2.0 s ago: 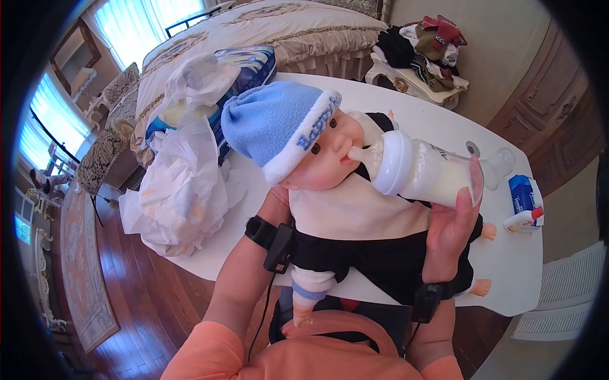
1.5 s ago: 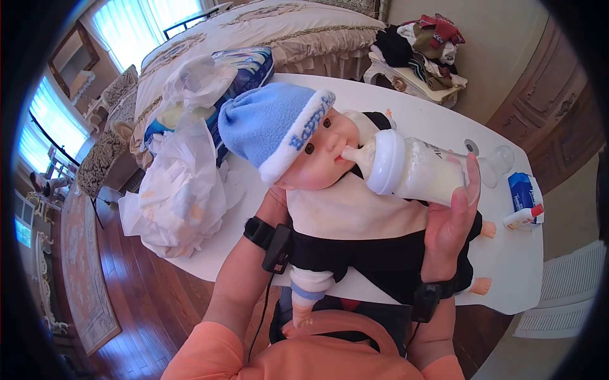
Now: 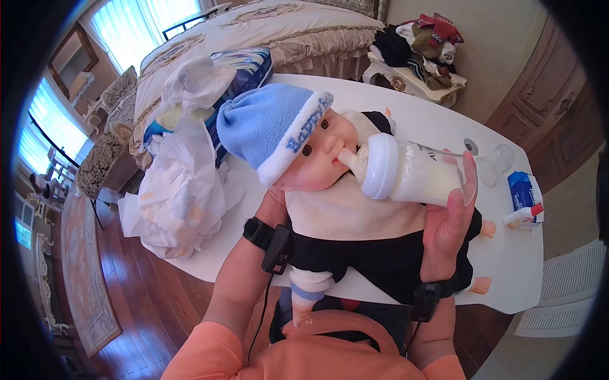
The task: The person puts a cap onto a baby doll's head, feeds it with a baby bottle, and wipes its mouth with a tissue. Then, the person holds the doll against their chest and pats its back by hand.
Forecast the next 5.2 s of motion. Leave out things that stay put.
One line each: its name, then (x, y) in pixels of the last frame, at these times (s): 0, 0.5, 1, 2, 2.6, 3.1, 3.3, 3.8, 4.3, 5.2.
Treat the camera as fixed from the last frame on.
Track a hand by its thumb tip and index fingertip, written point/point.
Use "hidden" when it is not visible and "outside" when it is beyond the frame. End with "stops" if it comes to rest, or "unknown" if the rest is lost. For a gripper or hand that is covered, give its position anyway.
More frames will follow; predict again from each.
left hand: (341, 162)/(333, 130) (308, 142)/(322, 122) (313, 142)/(325, 123) (310, 145)/(320, 124) (310, 144)/(320, 122) (307, 139)/(324, 121) (308, 139)/(325, 121) (323, 155)/(326, 127) (306, 140)/(323, 124) (309, 143)/(322, 125)

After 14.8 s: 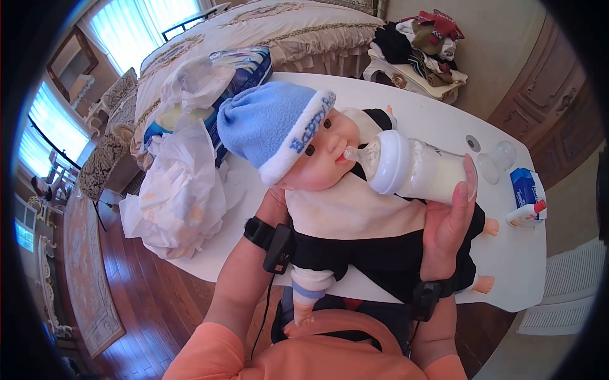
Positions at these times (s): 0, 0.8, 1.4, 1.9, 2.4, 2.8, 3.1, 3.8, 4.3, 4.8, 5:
left hand: (322, 151)/(323, 123) (326, 156)/(324, 122) (329, 154)/(325, 124) (312, 145)/(321, 123) (334, 156)/(331, 129) (342, 153)/(341, 148) (343, 159)/(344, 144) (308, 141)/(322, 123) stops

